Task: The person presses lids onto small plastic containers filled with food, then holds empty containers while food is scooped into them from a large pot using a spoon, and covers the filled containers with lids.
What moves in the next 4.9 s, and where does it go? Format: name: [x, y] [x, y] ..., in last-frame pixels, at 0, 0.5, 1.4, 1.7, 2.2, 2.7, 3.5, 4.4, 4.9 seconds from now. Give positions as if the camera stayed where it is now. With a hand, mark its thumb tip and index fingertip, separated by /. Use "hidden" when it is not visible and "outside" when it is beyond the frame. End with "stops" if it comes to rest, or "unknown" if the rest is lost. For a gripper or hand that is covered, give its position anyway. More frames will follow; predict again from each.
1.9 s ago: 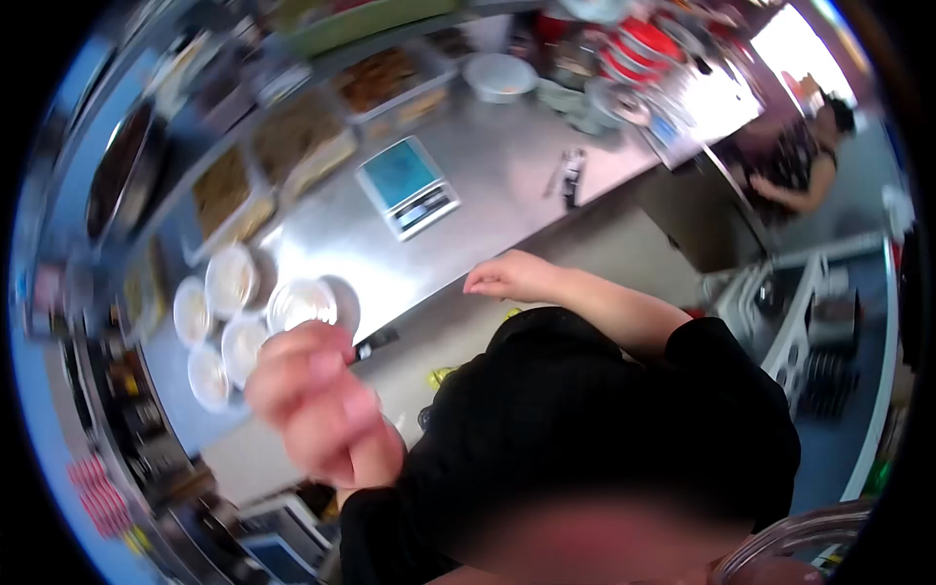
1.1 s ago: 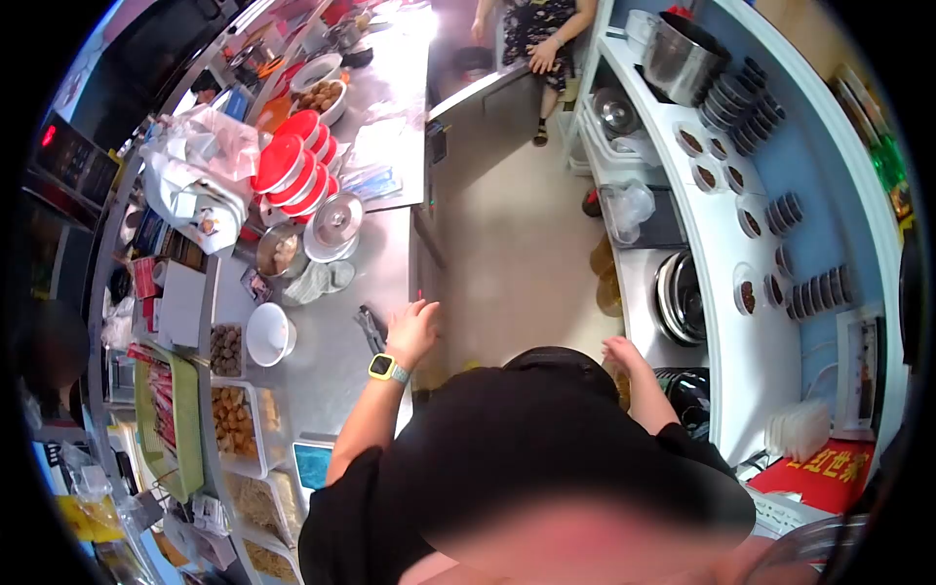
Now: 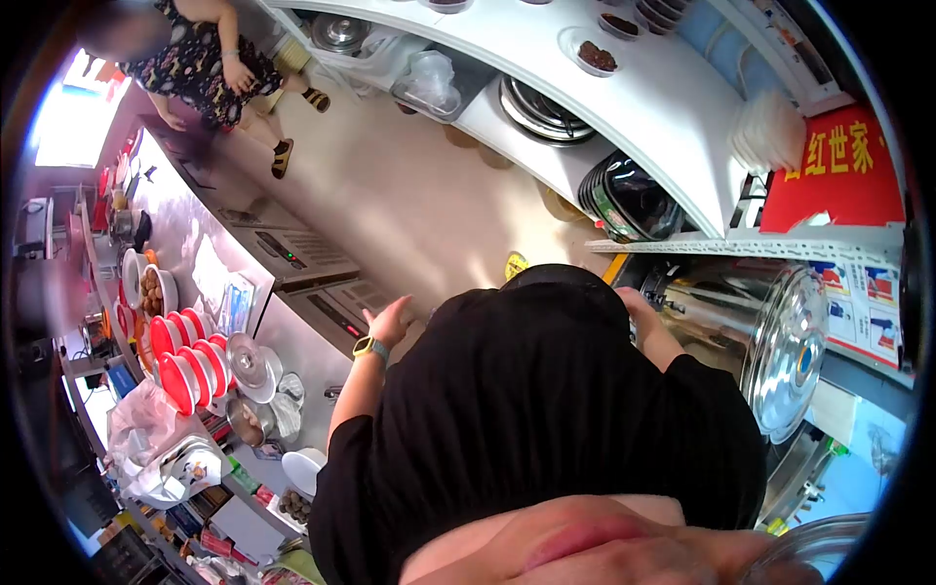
clear round plastic lid: hidden hidden hidden hidden hidden hidden hidden [432, 51] [594, 56]
left hand: [407, 321]/[409, 302] [399, 299]/[400, 275] [334, 204]/[344, 190] [355, 196]/[357, 188] [402, 132]/[403, 132] [385, 182]/[389, 183] [379, 203]/[382, 203] [379, 204]/[382, 204] [403, 181]/[407, 181]
right hand: [608, 295]/[609, 299] [614, 249]/[611, 254] [544, 211]/[544, 217] [553, 221]/[550, 225] [508, 168]/[510, 173] [433, 63]/[440, 55] [440, 71]/[456, 60] [440, 55]/[443, 57] [588, 81]/[578, 63]

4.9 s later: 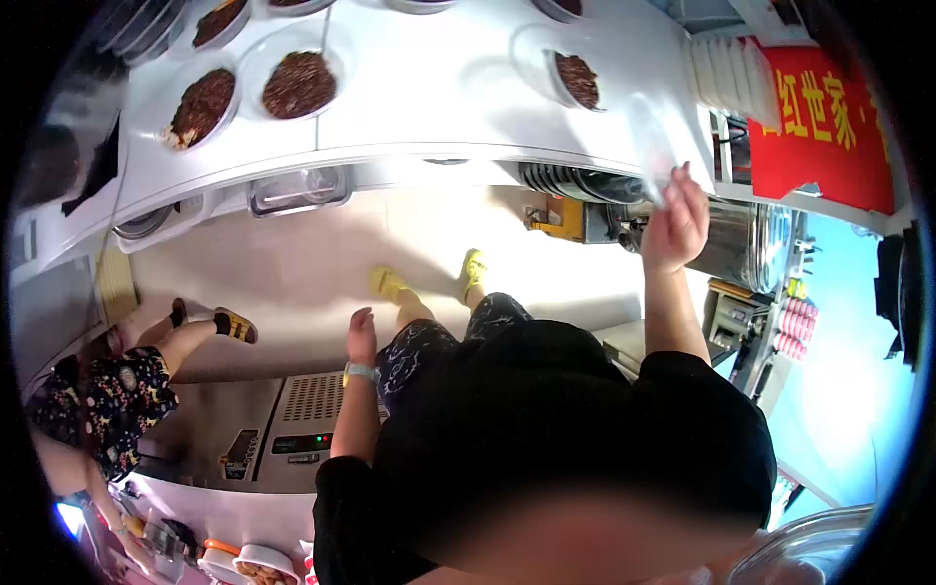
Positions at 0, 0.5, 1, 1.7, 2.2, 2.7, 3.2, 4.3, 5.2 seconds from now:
clear round plastic lid: [649, 143] [710, 138] [710, 138] hidden hidden hidden hidden hidden hidden
small clear container of brown food: hidden outside outside outside [436, 42] [595, 232] [545, 259] [546, 208] [548, 215]
left hand: [371, 315]/[372, 309] [591, 153]/[582, 140] outside [145, 361]/[145, 345] [318, 250]/[334, 197] [546, 230]/[553, 207] [532, 256]/[523, 247] [535, 210]/[533, 212] [536, 212]/[533, 212]
right hand: [652, 190]/[652, 182] [692, 197]/[691, 177] [668, 208]/[654, 201] outside [521, 69]/[513, 27] [641, 254]/[629, 213] [619, 240]/[614, 247] [560, 185]/[557, 190] [569, 229]/[564, 227]

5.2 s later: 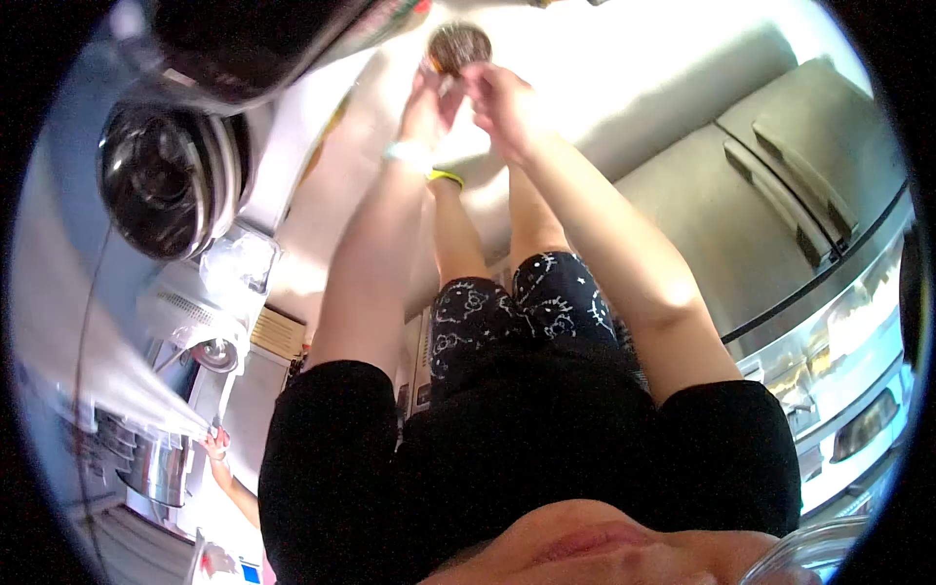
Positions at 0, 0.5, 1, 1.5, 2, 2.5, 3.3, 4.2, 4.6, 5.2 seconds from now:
clear round plastic lid: hidden hidden hidden hidden hidden [178, 475] [178, 449] [199, 461] [179, 435] [160, 480]
small clear container of brown food: [459, 48] [337, 432] [221, 529] [203, 495] [184, 488] [179, 481] [181, 452] [202, 462] [181, 435] [161, 479]
left hand: [432, 69]/[441, 60] [319, 451]/[283, 392] [243, 539]/[221, 508] [222, 508]/[205, 477] [209, 489]/[201, 473] [201, 509]/[183, 488] [187, 485]/[182, 464] [207, 513]/[200, 475] [202, 493]/[197, 457] [178, 510]/[174, 494]

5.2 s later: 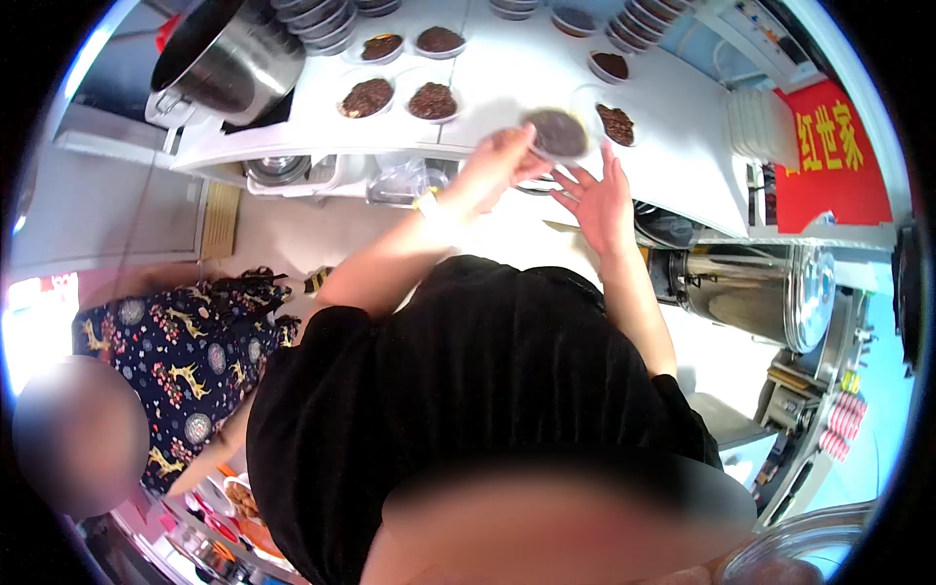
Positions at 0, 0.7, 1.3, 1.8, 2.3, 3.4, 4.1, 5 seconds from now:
clear round plastic lid: [556, 133] hidden hidden [606, 30] [606, 30] [606, 30] hidden hidden
small clear container of brown food: [556, 136] hidden hidden [604, 35] [604, 35] [604, 35] hidden hidden
small clear container of brown food: [616, 124] [616, 124] [616, 124] [610, 157] [612, 152] [611, 160] [604, 153] [580, 148]
small clear container of brown food with orange oil: [380, 47] [380, 47] [380, 47] [380, 47] [380, 47] [380, 47] [399, 42] [457, 119]
left hand: [529, 131]/[542, 141] [619, 34]/[607, 22] [646, 149]/[636, 141] [555, 246]/[558, 248] [346, 253]/[349, 255] [349, 87]/[340, 96] [373, 52]/[378, 57] [408, 133]/[410, 131]
right hand: [611, 161]/[589, 146] [703, 287]/[692, 267] [703, 180]/[693, 175] [652, 189]/[643, 186] [646, 194]/[636, 189] [658, 192]/[641, 192] [642, 182]/[641, 184] [618, 167]/[614, 174]

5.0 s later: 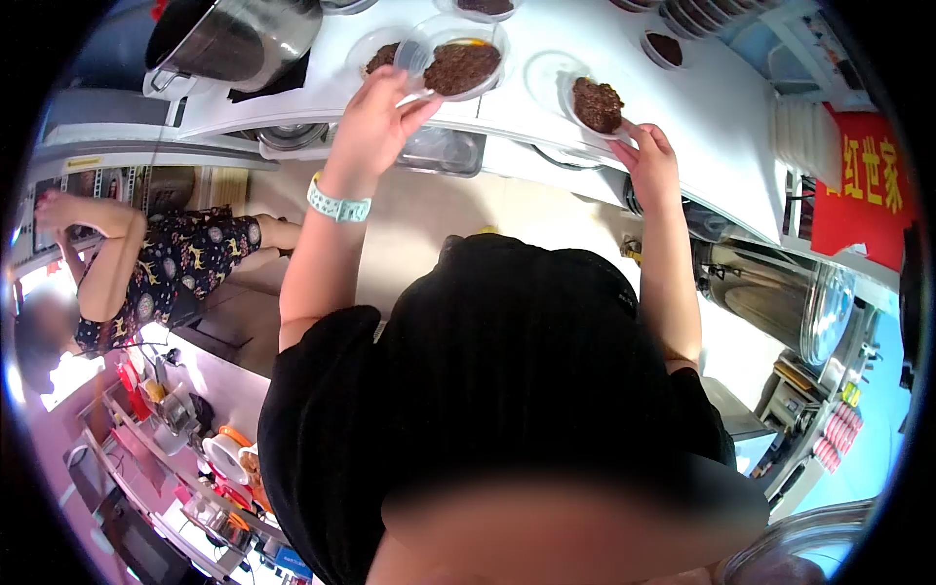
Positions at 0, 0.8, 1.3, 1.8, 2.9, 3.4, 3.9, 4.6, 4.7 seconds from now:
small clear container of brown food: [597, 105] [538, 18] [538, 18] hidden hidden hidden hidden hidden hidden
small clear container of brown food with orange oil: [459, 66] [456, 164] [458, 169] [497, 174] [643, 230] stops
small clear container of brown food: [664, 48] [664, 48] [616, 67] [563, 71] stops
left hand: [401, 76]/[404, 75] [411, 179]/[415, 179] [411, 183]/[412, 184] [454, 188]/[457, 162] [646, 223]/[646, 220] [643, 222]/[641, 218] stops
right hand: [637, 126]/[632, 133] [626, 44]/[624, 46] [644, 91]/[656, 78] [614, 100]/[622, 88] [652, 209]/[649, 209] [651, 210]/[648, 211] [653, 212]/[652, 214] stops

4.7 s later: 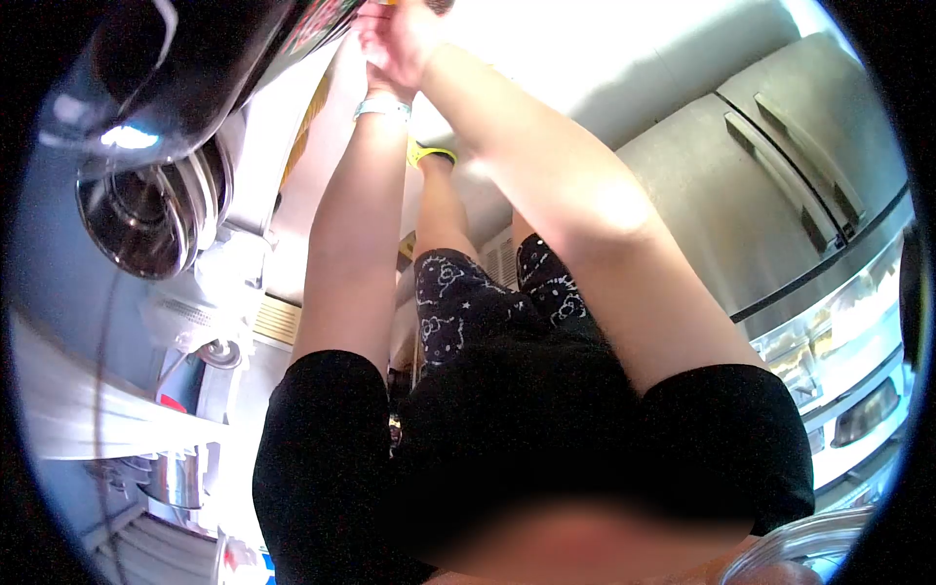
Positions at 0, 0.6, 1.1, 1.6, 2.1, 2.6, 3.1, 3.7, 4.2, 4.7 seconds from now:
small clear container of brown food with orange oil: [437, 4] [315, 146] [300, 305] [322, 339] [322, 331] [300, 355] [278, 466] [258, 549] outside outside
clear round plastic lid: hidden hidden hidden hidden hidden [203, 324] [277, 466] [255, 548] outside outside
left hand: [385, 11]/outside [312, 188]/[300, 169] [313, 326]/[304, 308] [335, 355]/[330, 338] [336, 345]/[332, 330] [315, 369]/[311, 351] [290, 482]/[278, 459] [264, 554]/[242, 534] outside/[238, 583] outside
right hand: outside/[365, 6] [438, 39]/[423, 43] [275, 234]/[282, 226] [196, 297]/[190, 291] [195, 280]/[178, 273] [195, 325]/[199, 325] [249, 460]/[247, 448] [215, 547]/[222, 528] outside/[214, 584] outside/[229, 584]

